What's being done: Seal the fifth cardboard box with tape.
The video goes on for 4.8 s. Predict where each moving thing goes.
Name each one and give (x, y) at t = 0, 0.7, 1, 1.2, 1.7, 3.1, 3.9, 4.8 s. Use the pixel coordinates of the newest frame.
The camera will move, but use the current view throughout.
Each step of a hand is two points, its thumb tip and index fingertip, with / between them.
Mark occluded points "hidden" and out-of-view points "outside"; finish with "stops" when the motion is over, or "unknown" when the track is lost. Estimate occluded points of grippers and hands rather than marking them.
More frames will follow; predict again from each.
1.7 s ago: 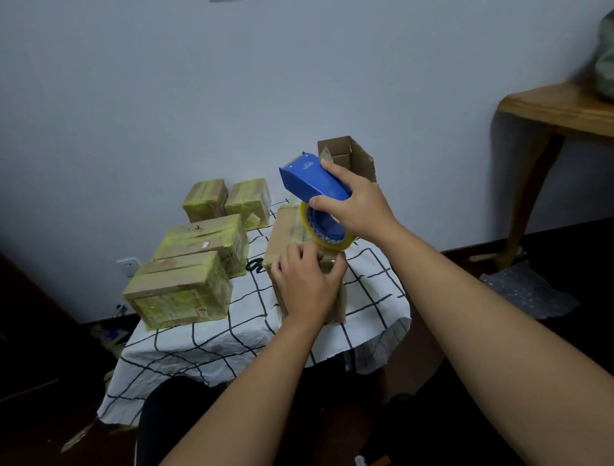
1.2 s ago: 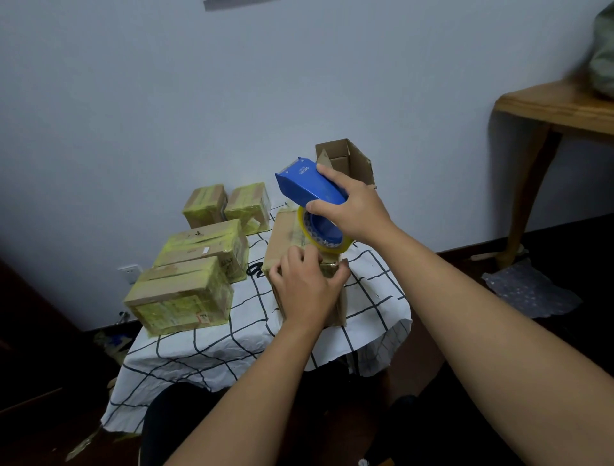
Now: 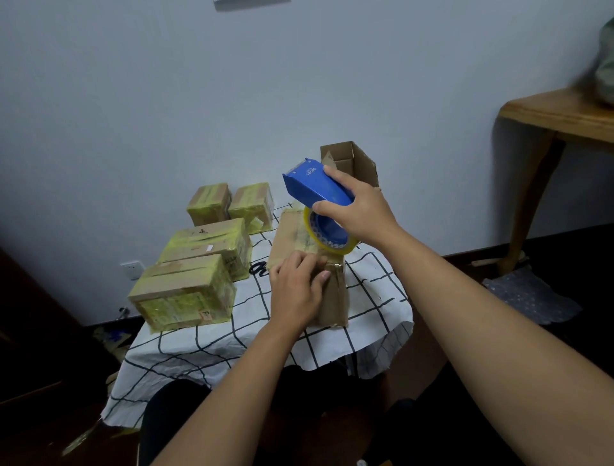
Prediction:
blue tape dispenser with yellow tape: (320, 197) (322, 197) (322, 197) (320, 197) (322, 197) (319, 197) (321, 194) (323, 182)
left hand: (324, 272)/(322, 264) (336, 265)/(331, 265) (325, 268)/(327, 266) (321, 266)/(324, 265) (312, 265)/(308, 261) (267, 268)/(270, 278) (298, 276)/(274, 252) (313, 279)/(303, 246)
right hand: (315, 201)/(325, 164) (317, 201)/(327, 163) (317, 201)/(327, 163) (315, 201)/(326, 163) (316, 203)/(326, 165) (314, 202)/(323, 163) (311, 202)/(323, 163) (312, 185)/(327, 148)

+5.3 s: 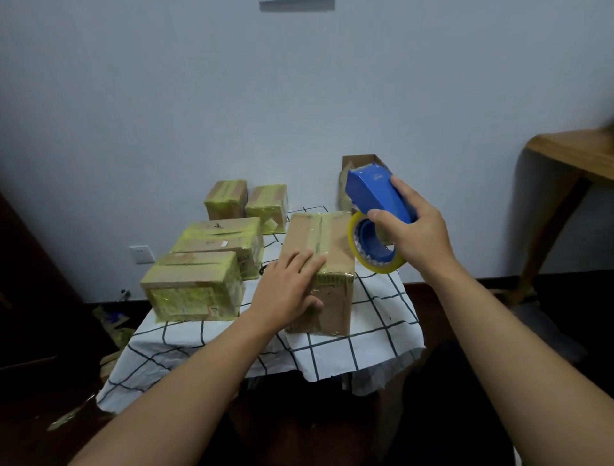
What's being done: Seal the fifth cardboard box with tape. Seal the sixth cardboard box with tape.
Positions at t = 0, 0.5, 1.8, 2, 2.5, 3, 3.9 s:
blue tape dispenser with yellow tape: (379, 208) (382, 208) (368, 183) (376, 183) (417, 189) (420, 195) (414, 162)
short taped cardboard box: (319, 272) (308, 220) (316, 191) stops
long cardboard box with green print: (355, 178) (355, 178) (355, 178) (355, 178) (355, 178) (370, 193) (358, 221)
left hand: (320, 308)/(318, 257) (318, 245)/(307, 203) (327, 208)/(322, 176) (339, 202)/(334, 181) (374, 213)/(372, 214) (368, 222)/(370, 208) (326, 260)/(340, 243)
right hand: (371, 210)/(391, 174) (376, 210)/(397, 179) (367, 187)/(378, 164) (376, 186)/(387, 162) (414, 192)/(432, 164) (415, 198)/(433, 173) (409, 164)/(435, 128)

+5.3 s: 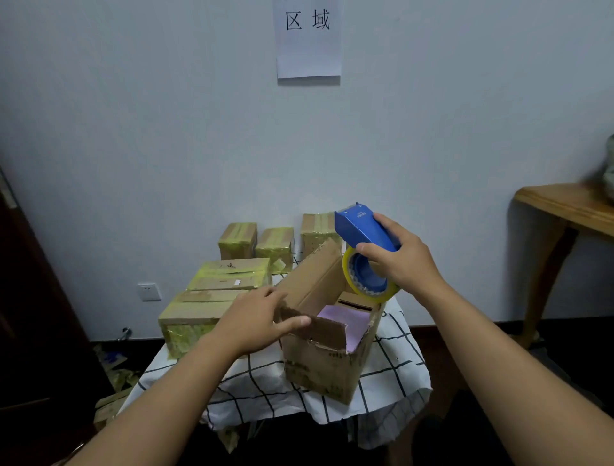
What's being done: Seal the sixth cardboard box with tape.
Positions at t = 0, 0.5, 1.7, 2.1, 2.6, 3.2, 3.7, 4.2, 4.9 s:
blue tape dispenser with yellow tape: (367, 243) (378, 251) (398, 202) (383, 209) (402, 212) (393, 217) (388, 232) (383, 233) (380, 239)
long cardboard box with green print: (331, 329) (342, 330) (336, 320) (335, 314) (333, 317) (338, 312) (340, 314) (343, 313) (358, 316)
left hand: (311, 319)/(289, 290) (313, 317)/(314, 270) (347, 257)/(338, 236) (351, 253)/(356, 233) (344, 258)/(354, 260) (371, 235)/(367, 248) (385, 297)/(358, 265) (370, 309)/(340, 276) (344, 334)/(366, 285)
right hand: (361, 244)/(375, 212) (374, 251)/(387, 222) (391, 202)/(415, 180) (378, 210)/(394, 188) (399, 213)/(417, 192) (390, 217)/(408, 200) (384, 230)/(405, 217) (376, 231)/(398, 214) (375, 239)/(386, 213)

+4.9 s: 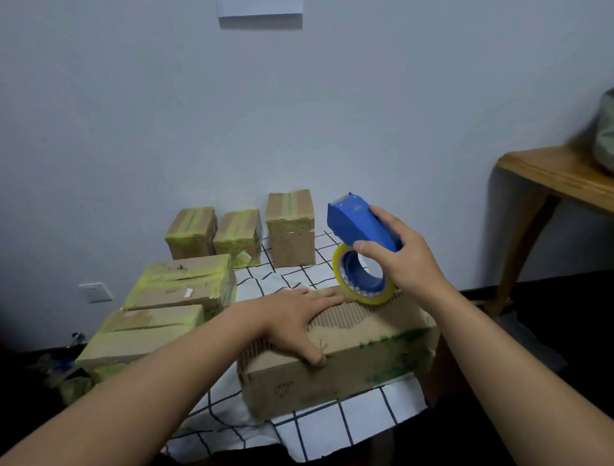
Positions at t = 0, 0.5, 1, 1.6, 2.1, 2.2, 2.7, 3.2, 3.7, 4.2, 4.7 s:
blue tape dispenser with yellow tape: (363, 240) (345, 256) (289, 280) (287, 285) (287, 286) (282, 289) (273, 291) (293, 291) (288, 296) stops
long cardboard box with green print: (338, 348) (326, 344) (318, 350) (313, 350) stops
left hand: (322, 363)/(346, 293) (289, 327)/(281, 303) (260, 315)/(270, 310) (254, 314)/(266, 305) (238, 299)/(239, 311) (234, 302)/(235, 316) (215, 312)/(213, 329) (218, 320)/(218, 335) (220, 339)/(219, 352) (235, 343)/(238, 366) (288, 367)/(236, 321)
right hand: (356, 242)/(369, 205) (341, 259)/(349, 222) (290, 288)/(278, 244) (285, 292)/(268, 252) (284, 294)/(265, 254) (278, 295)/(257, 258) (267, 300)/(241, 267) (282, 296)/(258, 268) (275, 300)/(251, 276) stops

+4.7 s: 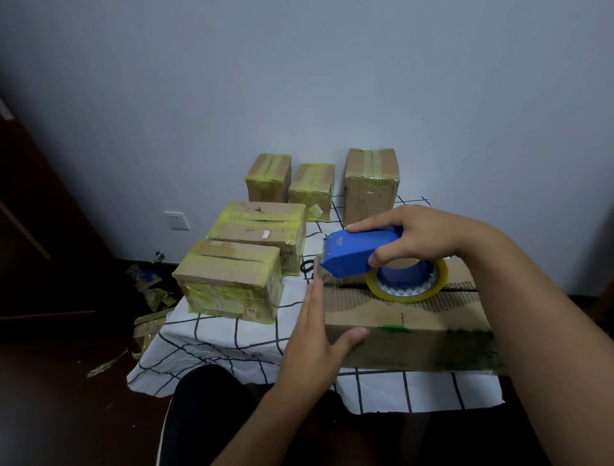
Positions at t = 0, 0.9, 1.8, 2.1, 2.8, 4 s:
blue tape dispenser with yellow tape: (382, 258) (361, 240) (409, 246) (409, 246) (437, 259) (429, 263)
long cardboard box with green print: (405, 319) (398, 305) (417, 308) stops
left hand: (369, 325)/(320, 269) (344, 274)/(334, 237) (373, 301)/(351, 227) (370, 305)/(360, 230) (366, 304)/(346, 234) (370, 306)/(351, 252)
right hand: (365, 257)/(342, 227) (349, 236)/(338, 204) (393, 243)/(379, 208) (395, 242)/(382, 208) (419, 256)/(400, 222) (407, 256)/(391, 227)

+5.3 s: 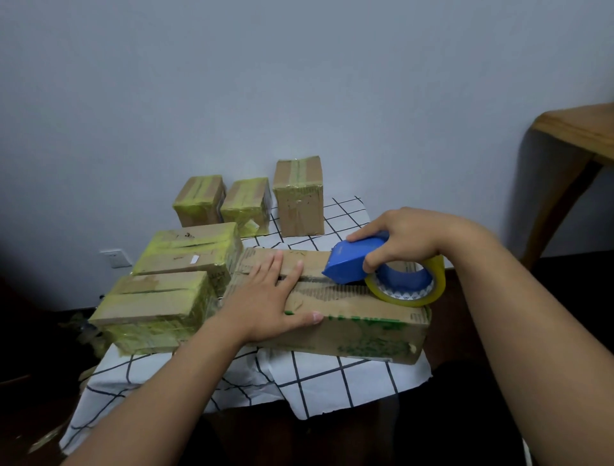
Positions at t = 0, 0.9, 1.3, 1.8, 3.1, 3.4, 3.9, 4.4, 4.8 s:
blue tape dispenser with yellow tape: (382, 266) (379, 256) (408, 260) (405, 260) (425, 278) (428, 293) (427, 296) (427, 300) (461, 328)
long cardboard box with green print: (328, 306) (328, 302) (327, 303) (327, 301) (319, 290) (321, 292) (323, 294) (322, 292) (329, 295)
left hand: (319, 316)/(301, 257) (355, 323)/(337, 252) (352, 325)/(331, 252) (358, 320)/(342, 263) (366, 334)/(351, 257) (368, 331)/(359, 263) (378, 333)/(367, 272) (399, 339)/(387, 280) (401, 338)/(396, 282)
right hand: (360, 264)/(342, 239) (356, 258)/(339, 226) (388, 264)/(364, 234) (385, 260)/(365, 233) (401, 273)/(389, 240) (410, 292)/(395, 248) (412, 300)/(398, 253) (417, 308)/(410, 255) (451, 336)/(447, 281)

